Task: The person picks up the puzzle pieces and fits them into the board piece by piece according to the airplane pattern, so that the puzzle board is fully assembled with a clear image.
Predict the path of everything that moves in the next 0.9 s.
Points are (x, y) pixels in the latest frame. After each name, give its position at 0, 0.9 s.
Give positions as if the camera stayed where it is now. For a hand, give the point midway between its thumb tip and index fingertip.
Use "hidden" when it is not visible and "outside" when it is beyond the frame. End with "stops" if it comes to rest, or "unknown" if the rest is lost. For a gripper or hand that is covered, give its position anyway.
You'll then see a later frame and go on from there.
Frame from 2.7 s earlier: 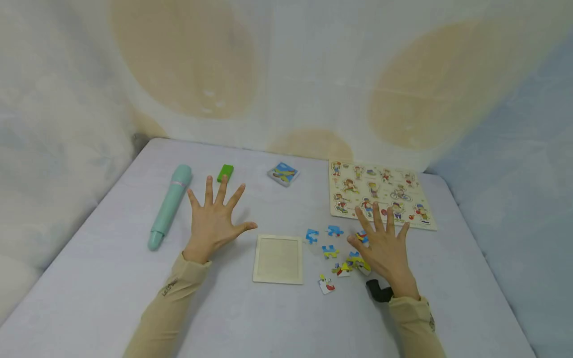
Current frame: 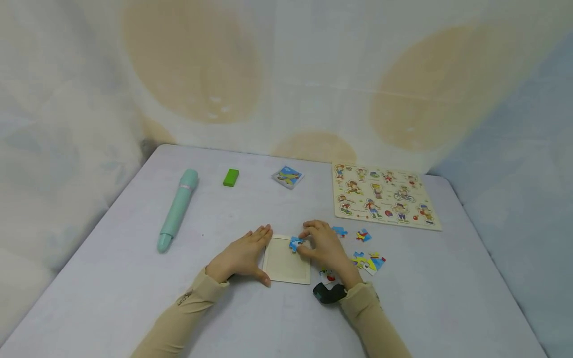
blue sky corner puzzle piece: (295, 244) (275, 245)
right hand: (300, 244) (281, 245)

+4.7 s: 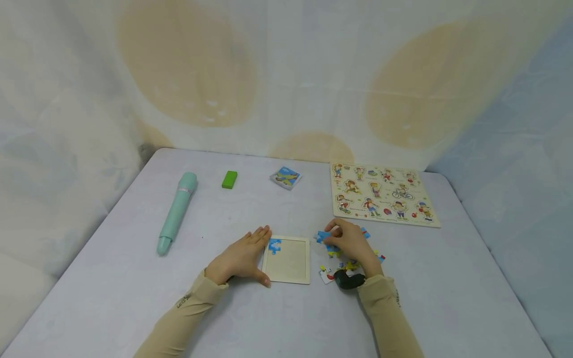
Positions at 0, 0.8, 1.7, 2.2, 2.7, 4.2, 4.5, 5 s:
blue sky edge puzzle piece: (322, 237) (291, 244) stops
blue corner puzzle piece with red and yellow tail: (365, 234) (365, 234) (365, 234) (365, 234) hidden (357, 229) (350, 230) (329, 234)
right hand: (326, 237) (294, 241) (289, 237) (293, 235) (347, 223) (358, 228) (353, 226) (333, 230)

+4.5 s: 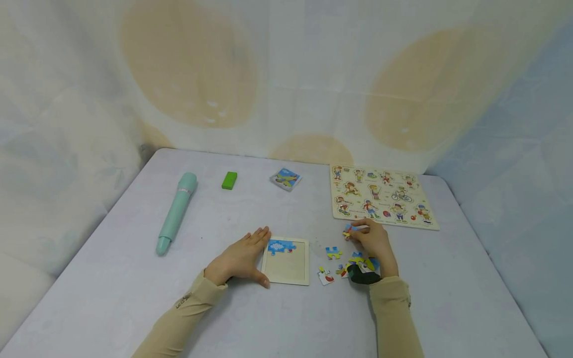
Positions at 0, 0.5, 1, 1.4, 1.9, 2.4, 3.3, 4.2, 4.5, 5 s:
blue corner puzzle piece with red and yellow tail: (349, 232) (329, 236) (308, 243) (302, 246) stops
blue and yellow airplane nose puzzle piece: (333, 253) (333, 253) (333, 253) (333, 253) (333, 253) (333, 253) (333, 253) (333, 250) (329, 244) (312, 241)
right hand: (352, 228) (333, 231) (312, 239) (304, 242) (300, 243) (299, 242) (340, 239) (337, 250) (334, 242) (317, 237)

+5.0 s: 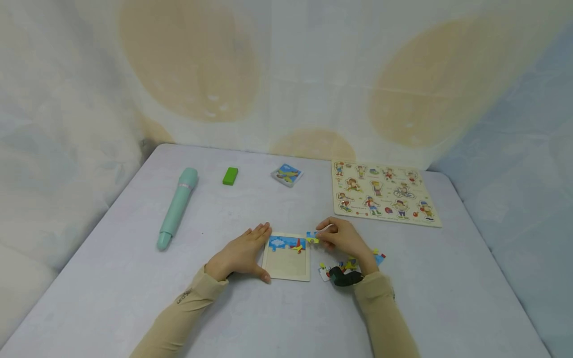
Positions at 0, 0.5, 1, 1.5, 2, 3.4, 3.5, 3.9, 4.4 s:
blue and yellow airplane nose puzzle piece: (313, 238) (285, 247) (275, 253) stops
yellow airplane body puzzle piece: (356, 255) (356, 255) (356, 255) (356, 255) (356, 255) (356, 255) (356, 255) (355, 254) (348, 245)
right hand: (318, 233) (289, 241) (279, 249) (278, 249) (278, 250) (357, 248) (358, 253) (352, 255) (348, 246)

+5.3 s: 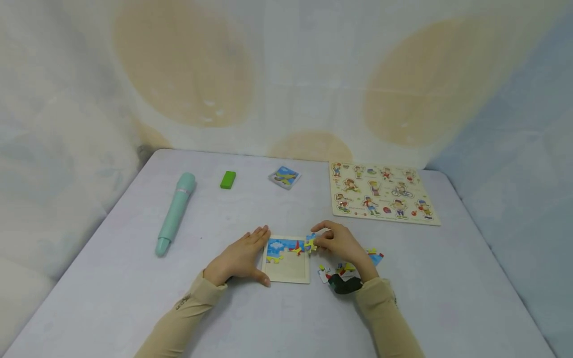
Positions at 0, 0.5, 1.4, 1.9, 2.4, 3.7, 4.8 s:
yellow airplane body puzzle piece: (311, 243) (308, 246) (306, 247) (302, 249) (291, 258) (284, 259) (286, 259)
right hand: (314, 237) (312, 241) (311, 242) (307, 244) (293, 252) (286, 252) (307, 243)

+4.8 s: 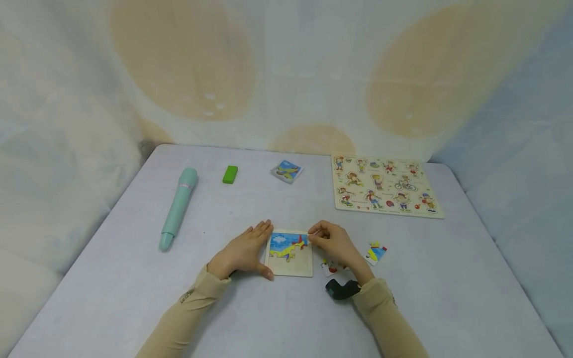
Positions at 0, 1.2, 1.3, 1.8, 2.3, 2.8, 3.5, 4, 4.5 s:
blue puzzle piece with red and yellow tips: (379, 251) (377, 250) (376, 250) (375, 247) (366, 241) (364, 235) (341, 225) (312, 237) (305, 246)
white puzzle piece with yellow wing tip: (372, 258) (372, 258) (372, 258) (369, 253) (362, 251) stops
right hand: (310, 236) (379, 240) (381, 242) (373, 242) (367, 239) (363, 233) (344, 222) (316, 233) (305, 240)

